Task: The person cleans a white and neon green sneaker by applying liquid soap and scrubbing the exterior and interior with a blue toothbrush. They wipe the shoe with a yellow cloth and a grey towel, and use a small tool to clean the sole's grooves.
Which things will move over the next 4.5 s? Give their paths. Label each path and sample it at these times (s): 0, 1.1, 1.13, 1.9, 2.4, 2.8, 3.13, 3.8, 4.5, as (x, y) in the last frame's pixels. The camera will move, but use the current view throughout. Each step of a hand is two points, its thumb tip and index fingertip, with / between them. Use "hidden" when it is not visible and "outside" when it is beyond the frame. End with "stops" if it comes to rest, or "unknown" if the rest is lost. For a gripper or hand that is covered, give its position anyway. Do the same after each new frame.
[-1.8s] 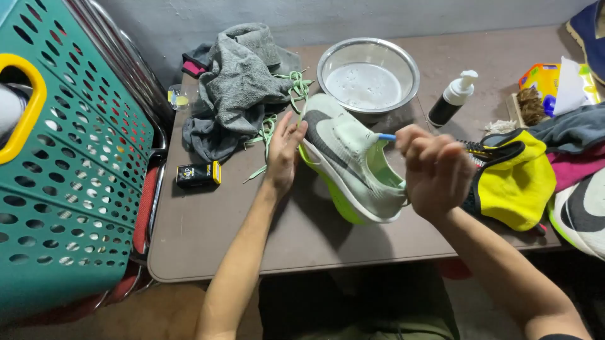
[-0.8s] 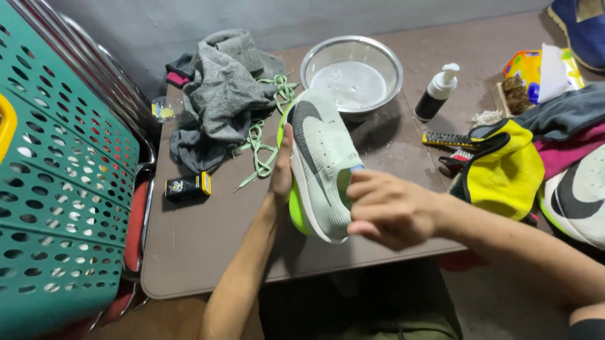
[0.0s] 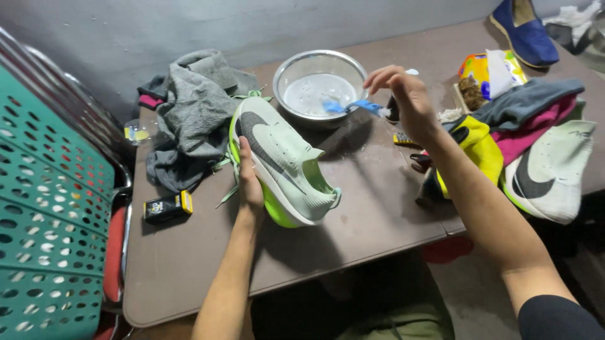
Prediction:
white and neon green sneaker: (282, 162) (328, 180) (326, 181) (343, 204) (334, 213) (334, 216) (326, 210) (326, 198) (269, 164)
blue long-handled brush: (359, 106) (340, 107) stops
yellow and grey cloth: (468, 156) (394, 214) (392, 215) (397, 276) (381, 273) (380, 278) (367, 274) (365, 256) (451, 170)
left hand: (236, 145)/(247, 140) (318, 144)/(317, 131) (309, 143)/(308, 130) (354, 245)/(263, 156) (340, 208)/(298, 139) (345, 209)/(310, 139) (342, 205)/(303, 136) (332, 187)/(293, 125) (211, 152)/(261, 121)
right hand: (396, 75)/(372, 94) (363, 242)/(347, 220) (359, 248)/(349, 217) (384, 193)/(374, 216) (386, 213)/(364, 214) (390, 214)/(341, 217) (367, 261)/(328, 236) (348, 241)/(329, 216) (412, 99)/(438, 56)

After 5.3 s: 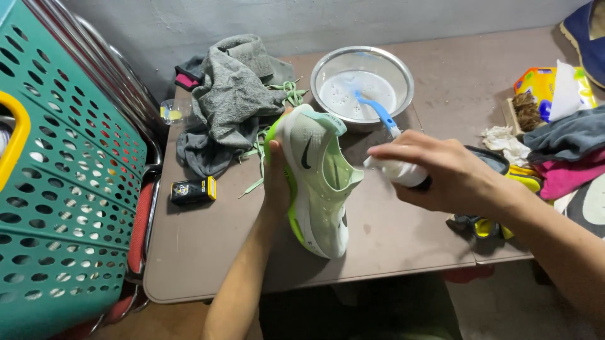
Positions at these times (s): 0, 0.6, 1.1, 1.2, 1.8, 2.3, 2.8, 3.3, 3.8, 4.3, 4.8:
blue long-handled brush: (379, 110) (379, 110) (379, 110) (379, 110) (375, 105) (386, 93) (414, 86) (430, 82) (399, 122) (345, 179) (370, 164)
black soap bottle with white pump: (405, 172) (375, 174) (454, 109) (467, 99) (448, 131) stops
left hand: (271, 143)/(290, 112) (273, 135)/(307, 133) (267, 129)/(300, 130) (268, 130)/(298, 128) (267, 130)/(294, 137) (268, 128)/(294, 143) (273, 141)/(294, 127) (274, 141)/(297, 127) (277, 140)/(298, 126) (275, 143)/(298, 108) (286, 140)/(312, 112)
right hand: (395, 185)/(374, 152) (388, 180)/(351, 164) (430, 110)/(466, 42) (443, 92)/(486, 41) (369, 111)/(376, 89) (397, 96)/(394, 92) (426, 87)/(425, 85) (447, 87)/(450, 79) (415, 121)/(414, 116) (357, 178)/(353, 171) (414, 88)/(419, 134)

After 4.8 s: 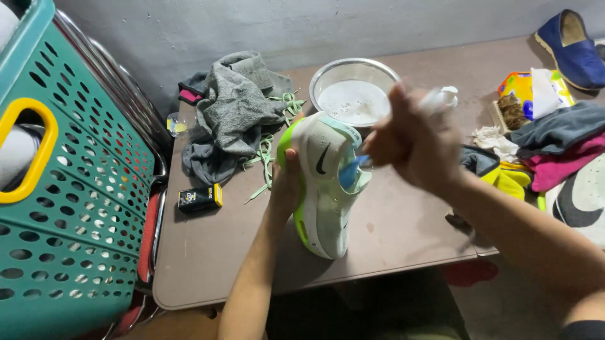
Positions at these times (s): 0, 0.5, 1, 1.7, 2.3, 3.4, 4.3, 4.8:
blue long-handled brush: (367, 158) (368, 157) (401, 130) (419, 128) (418, 127) (406, 160) (376, 168) (419, 132)
left hand: (289, 139)/(310, 116) (290, 147)/(306, 110) (288, 161)/(301, 124) (298, 161)/(300, 118) (296, 161)/(302, 116) (310, 161)/(306, 119) (306, 164)/(310, 118) (299, 166)/(305, 118)
right hand: (402, 85)/(409, 127) (393, 88)/(397, 142) (447, 44)/(435, 79) (477, 32)/(463, 92) (497, 40)/(467, 100) (381, 152)/(394, 185) (344, 169)/(364, 198) (431, 86)/(428, 137)

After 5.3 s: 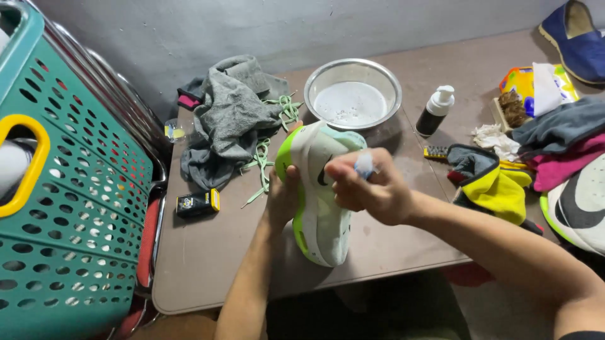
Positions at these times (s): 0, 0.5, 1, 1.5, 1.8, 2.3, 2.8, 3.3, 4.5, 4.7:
blue long-handled brush: (359, 170) (387, 151) (377, 163) (420, 89) (364, 111) stops
yellow and grey cloth: (492, 184) (492, 184) (492, 184) (492, 184) (492, 184) (529, 165) (462, 179) (382, 236) (478, 215) (478, 215)
left hand: (291, 162)/(297, 117) (287, 172)/(295, 124) (292, 170)/(299, 122) (286, 161)/(293, 128) (290, 162)/(297, 129) (288, 158)/(306, 151) (301, 164)/(314, 153) (300, 179)/(306, 128) (278, 202)/(262, 141) (293, 224)/(272, 151)
right hand: (336, 160)/(359, 193) (415, 94)/(419, 149) (369, 139)/(380, 177) (460, 42)/(435, 74) (492, 86)/(493, 90) (520, 119)/(526, 114) (463, 126)/(464, 123) (338, 260)/(344, 208) (453, 198)/(439, 145) (427, 139)/(445, 82)

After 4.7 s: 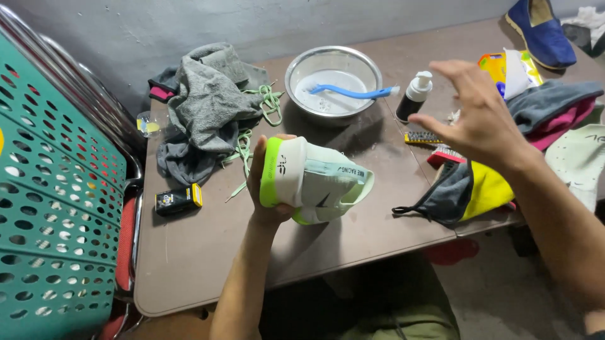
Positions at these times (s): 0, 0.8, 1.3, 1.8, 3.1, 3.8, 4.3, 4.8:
white and neon green sneaker: (315, 179) (312, 171) (331, 196) (302, 144) (303, 124) (291, 123) (322, 186) (326, 195)
black soap bottle with white pump: (413, 97) (434, 95) (389, 122) (405, 121) (372, 141) (384, 155) (411, 140) (404, 147)
left hand: (285, 211)/(260, 137) (260, 160)/(281, 136) (301, 136)/(333, 133) (313, 174)/(311, 152) (284, 142)/(301, 134) (300, 168)/(297, 141) (336, 170)/(323, 145) (322, 167)/(302, 155)
right hand: (413, 123)/(429, 66) (425, 97)/(442, 59) (363, 139)/(357, 93) (379, 120)/(379, 80) (370, 154)/(359, 144) (386, 167)/(358, 151) (403, 147)/(385, 120) (395, 157)/(381, 130)

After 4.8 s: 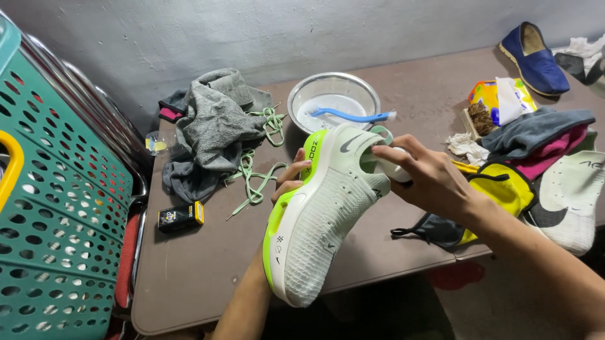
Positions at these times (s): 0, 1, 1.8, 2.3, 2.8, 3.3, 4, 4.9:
white and neon green sneaker: (323, 212) (259, 145) (253, 142) (259, 143) (265, 143) (269, 151) stops
blue long-handled brush: (354, 118) (354, 118) (344, 119) (347, 121) (358, 106) (370, 128) (363, 124) (388, 168)
black soap bottle with white pump: (397, 167) (426, 118) (419, 111) stops
left hand: (320, 185)/(300, 174) (271, 156)/(270, 151) (230, 156)/(252, 139) (234, 156)/(252, 140) (239, 155)/(252, 143) (236, 155)/(258, 143) (243, 156)/(253, 147) (250, 159)/(247, 147)
right hand: (391, 176)/(375, 151) (415, 108)/(441, 81) (366, 121)/(366, 119) (363, 110)/(360, 108) (380, 105)/(375, 101) (393, 129)/(386, 122) (382, 130)/(375, 120) (433, 174)/(418, 161)

